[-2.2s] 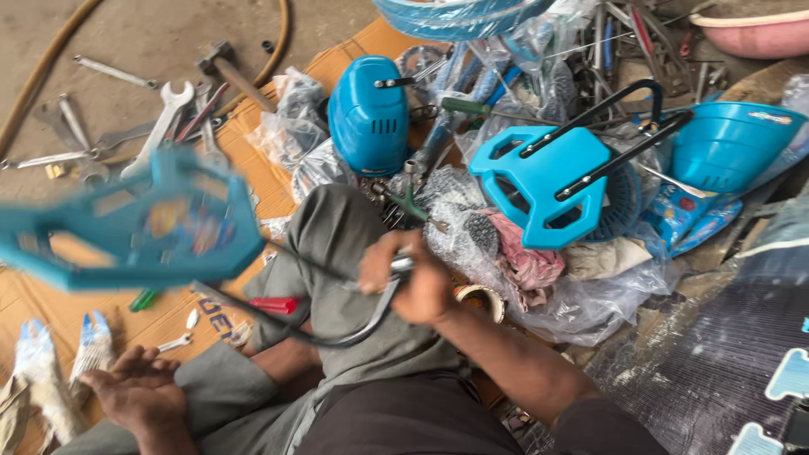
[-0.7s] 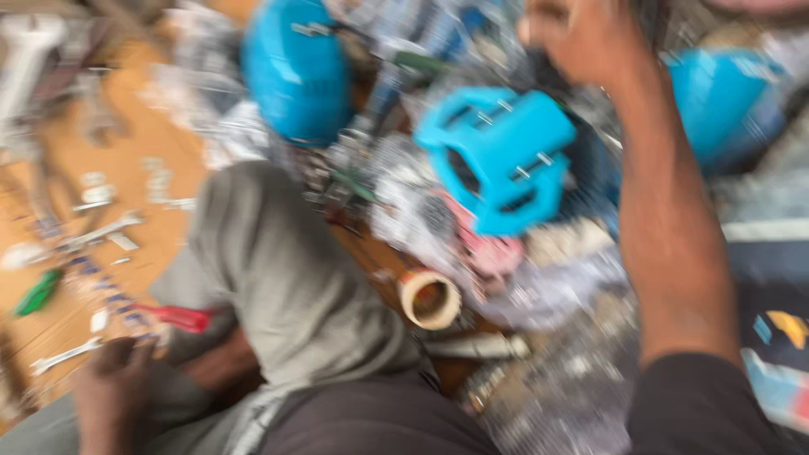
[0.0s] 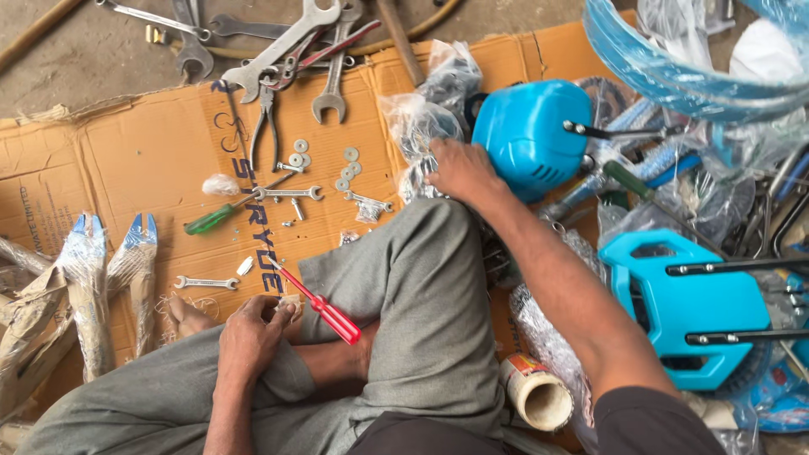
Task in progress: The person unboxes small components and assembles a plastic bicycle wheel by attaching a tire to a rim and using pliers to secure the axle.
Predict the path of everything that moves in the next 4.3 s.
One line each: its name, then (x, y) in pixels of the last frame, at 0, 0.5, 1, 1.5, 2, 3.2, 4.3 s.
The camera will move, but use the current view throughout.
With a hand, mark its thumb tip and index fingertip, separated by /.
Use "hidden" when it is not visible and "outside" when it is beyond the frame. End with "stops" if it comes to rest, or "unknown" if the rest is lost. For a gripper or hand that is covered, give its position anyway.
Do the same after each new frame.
blue plastic basket with black bracket: (531, 136) (531, 136) (531, 136) (507, 119) (514, 138) (533, 126) (533, 126)
plastic-wrapped bundle of blue rims: (695, 57) (695, 57) (695, 57) (695, 57) (695, 57) (649, 42) outside
left hand: (289, 306)/(275, 303) (284, 289)/(269, 288) (270, 304)/(254, 295) (258, 313)/(242, 304) (276, 313)/(265, 302) (504, 237)/(496, 233) (509, 231)/(496, 228)
right hand: (427, 181)/(436, 149) (438, 283)/(449, 264) (530, 278)/(538, 265) (480, 201)/(492, 166) (578, 160)/(577, 149) (569, 60)/(581, 47) (672, 107)/(663, 112)

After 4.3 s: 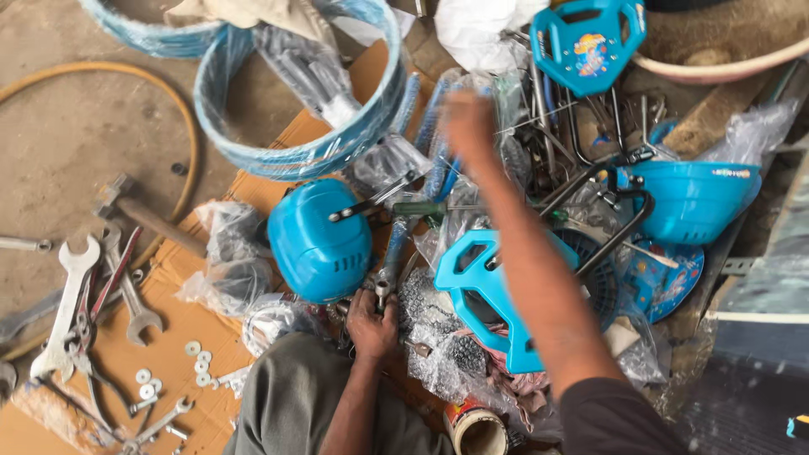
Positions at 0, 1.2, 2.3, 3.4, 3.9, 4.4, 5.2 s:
clear plastic bag with green print: (508, 133) (552, 101) (231, 378) (227, 376) (235, 431) (229, 445) (227, 442)
left hand: (391, 297)/(379, 301) (301, 450)/(300, 446) (250, 447)/(257, 447) (286, 436)/(296, 451) outside outside (290, 448)/outside
right hand: (449, 106)/(446, 113) (576, 133)/(580, 115) (221, 355)/(233, 355) (254, 365)/(259, 362) (240, 364)/(253, 353) (288, 446)/(267, 420) (276, 426)/(275, 422)

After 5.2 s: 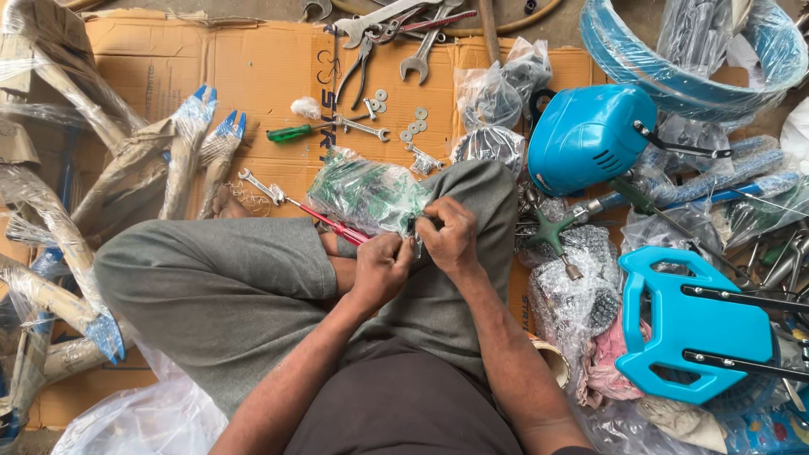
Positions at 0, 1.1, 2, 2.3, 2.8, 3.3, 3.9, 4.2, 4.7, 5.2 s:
clear plastic bag with green print: (369, 196) (372, 229) (373, 224) (370, 153) (375, 66) (411, 0) (405, 76) (338, 91) (231, 130) (163, 155)
black slotted metal support arm: hidden hidden hidden hidden hidden hidden hidden hidden (267, 148) (290, 199)
left hand: (413, 239)/(396, 254) (353, 311)/(339, 329) (331, 157)/(327, 172) (337, 105)/(336, 103) outside/(327, 5) outside outside (374, 120)/(372, 119) (229, 133)/(242, 111) (160, 154)/(173, 152)
right hand: (424, 218)/(428, 214) (473, 120)/(475, 123) (372, 156)/(381, 164) (396, 90)/(396, 92) (433, 24)/(433, 26) outside outside (350, 43)/(340, 34) (348, 199)/(336, 175) (289, 242)/(295, 202)

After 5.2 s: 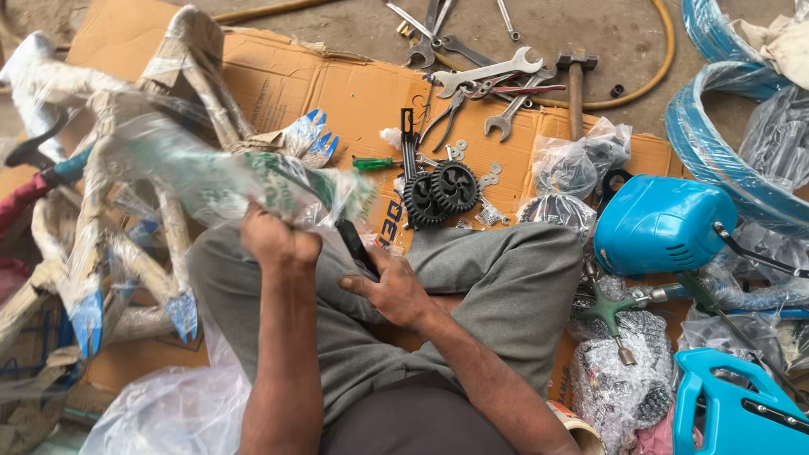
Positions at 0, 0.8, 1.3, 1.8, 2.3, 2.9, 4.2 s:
clear plastic bag with green print: (253, 183) (317, 183) (344, 223) (324, 236) (338, 256) (181, 243) hidden
black plastic training wheel: (454, 187) (454, 187) (454, 187) (454, 187) (454, 187) (454, 187) (496, 148)
black slotted metal support arm: (351, 240) (388, 226) (404, 232) (396, 260) (426, 272) (514, 206) (524, 120)
left hand: (249, 180)/(264, 184) (377, 243)/(368, 258) (369, 253)/(343, 240) (382, 258)/(383, 243) (281, 194)/(280, 200) (253, 246)/(255, 226) (357, 170)/(352, 173)
right hand: (343, 282)/(354, 242) (394, 246)/(385, 235) (396, 256)/(395, 239) (378, 257)/(389, 239) (412, 266)/(418, 273) (559, 176)/(540, 181) (515, 158)/(519, 158)

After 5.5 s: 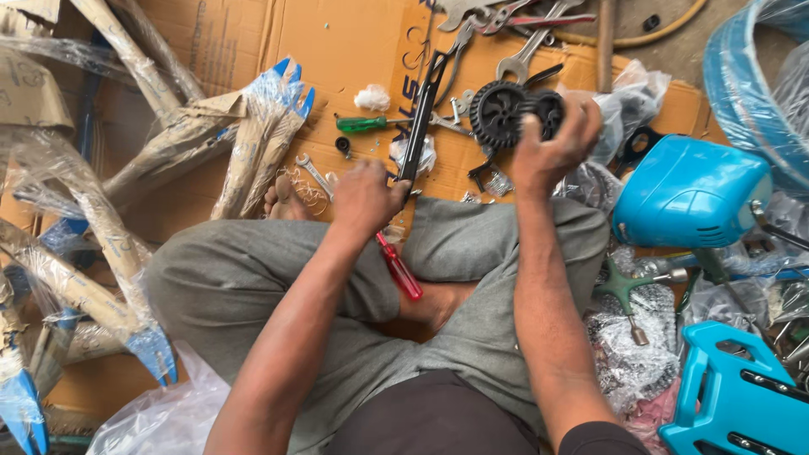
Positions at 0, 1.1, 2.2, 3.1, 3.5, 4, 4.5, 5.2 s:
red-handled screwdriver: (398, 267) (398, 267) (435, 173) (439, 186) (509, 183) stops
black plastic training wheel: (544, 116) (532, 128) stops
black slotted metal support arm: (422, 120) (396, 118) (404, 117) stops
small clear hardware packet: (415, 153) (400, 160) (346, 177) (379, 161) (404, 173) (379, 189) (382, 186) (397, 173)
left hand: (407, 184)/(380, 177) (356, 156)/(352, 155) (353, 158)/(343, 143) (370, 169)/(370, 158) (391, 160)/(393, 163) (353, 168)/(356, 182) (359, 165)/(364, 166) (376, 159)/(370, 160)
right hand: (538, 120)/(576, 104) (405, 166)/(410, 166) (437, 187)/(433, 172) (410, 175)/(410, 170) (475, 129)/(480, 122) (372, 204)/(384, 213) (430, 175)/(432, 177) (451, 149)/(456, 157)

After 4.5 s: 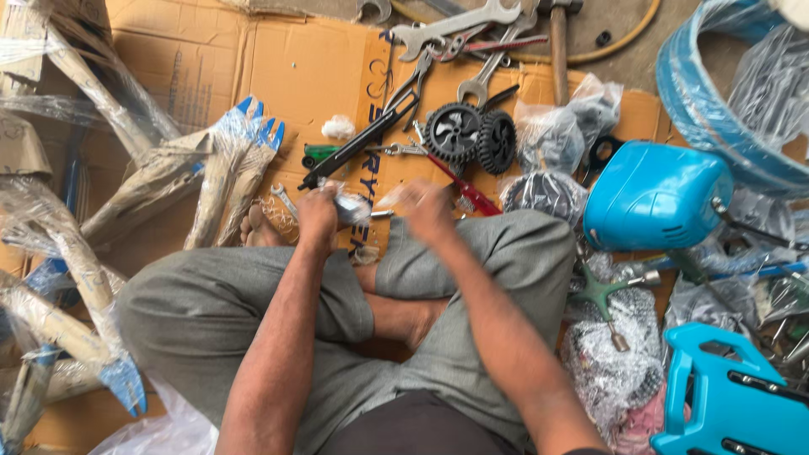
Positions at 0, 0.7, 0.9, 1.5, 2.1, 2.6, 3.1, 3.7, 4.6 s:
black slotted metal support arm: (360, 139) (360, 139) (360, 139) (360, 139) (360, 139) (360, 139) (360, 139) (360, 139) (378, 143)
small clear hardware packet: (350, 205) (349, 191) (330, 186) hidden hidden hidden hidden hidden hidden
small silver metal clamp plate: hidden (373, 199) (373, 199) (352, 201) (400, 188) (396, 168) (363, 186) (392, 165) (426, 208)
left hand: (333, 187)/(339, 187) (342, 180)/(337, 181) (326, 180)/(325, 181) outside/(9, 440) outside (336, 185)/(335, 166) (341, 190)/(340, 184) (332, 190)/(335, 181) (343, 183)/(333, 169)
right hand: (397, 189)/(401, 192) (417, 163)/(424, 169) (406, 172)/(405, 172) (365, 214)/(353, 192) (403, 185)/(388, 164) (380, 174)/(378, 163) (361, 194)/(366, 181) (382, 173)/(391, 165) (426, 181)/(412, 181)

